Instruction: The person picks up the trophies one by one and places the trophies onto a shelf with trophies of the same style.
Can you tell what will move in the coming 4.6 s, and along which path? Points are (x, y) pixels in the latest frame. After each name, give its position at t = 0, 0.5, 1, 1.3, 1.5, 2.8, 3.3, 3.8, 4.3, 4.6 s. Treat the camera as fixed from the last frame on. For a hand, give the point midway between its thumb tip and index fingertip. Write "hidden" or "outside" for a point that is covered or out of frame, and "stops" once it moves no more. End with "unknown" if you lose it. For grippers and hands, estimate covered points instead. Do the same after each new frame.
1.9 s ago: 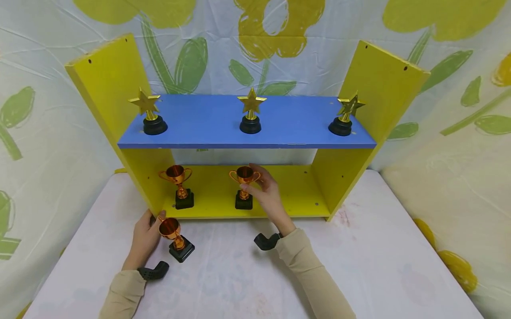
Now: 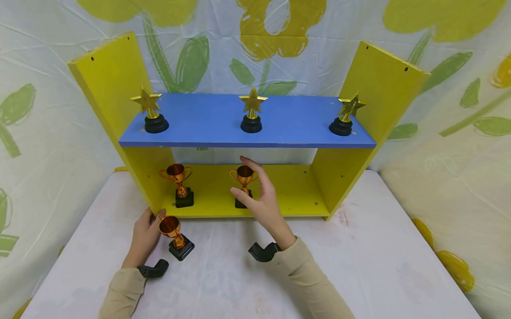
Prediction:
right hand: (244, 174) (237, 178) (226, 180) (220, 181) (214, 183) (191, 200) (184, 210) (180, 216) (179, 221) (177, 223)

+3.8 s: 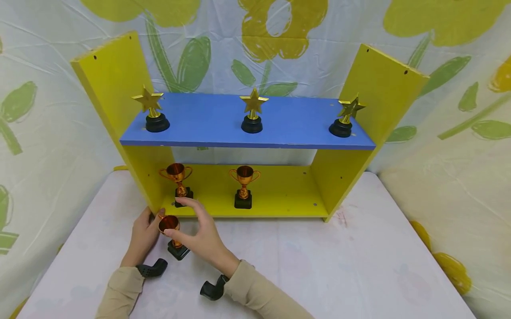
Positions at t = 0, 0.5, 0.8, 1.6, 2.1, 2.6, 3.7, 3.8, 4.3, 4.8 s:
bronze cup trophy with black base: (174, 237) (174, 237) (174, 237) (173, 237) (175, 235) (178, 231) (186, 221) (187, 221) (190, 219) (195, 215)
right hand: (180, 216) (179, 220) (177, 222) (176, 225) (178, 223) (181, 219) (190, 210) (191, 209) (193, 207) unknown

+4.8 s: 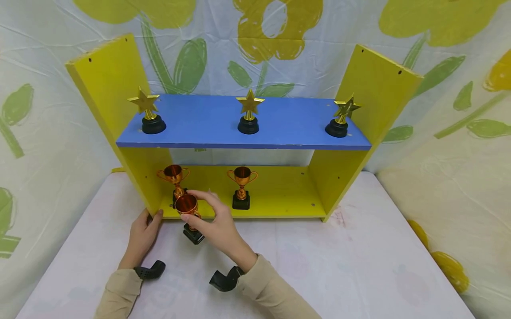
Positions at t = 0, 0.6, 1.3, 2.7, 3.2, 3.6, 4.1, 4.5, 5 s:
bronze cup trophy with black base: (192, 217) (198, 213) (208, 207) (239, 197) (252, 193) (262, 190) (273, 188) (284, 185) (298, 184)

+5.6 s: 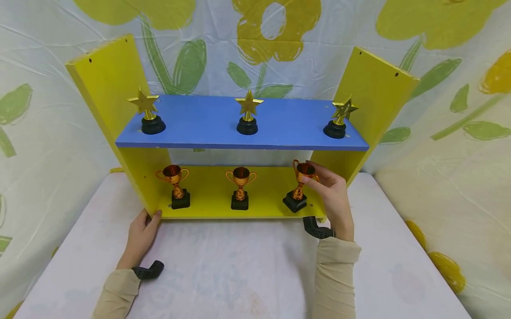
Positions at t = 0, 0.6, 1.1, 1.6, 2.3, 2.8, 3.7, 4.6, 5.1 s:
bronze cup trophy with black base: (299, 186) (297, 190) (297, 191) (297, 192) (297, 192) (298, 191) (309, 190) stops

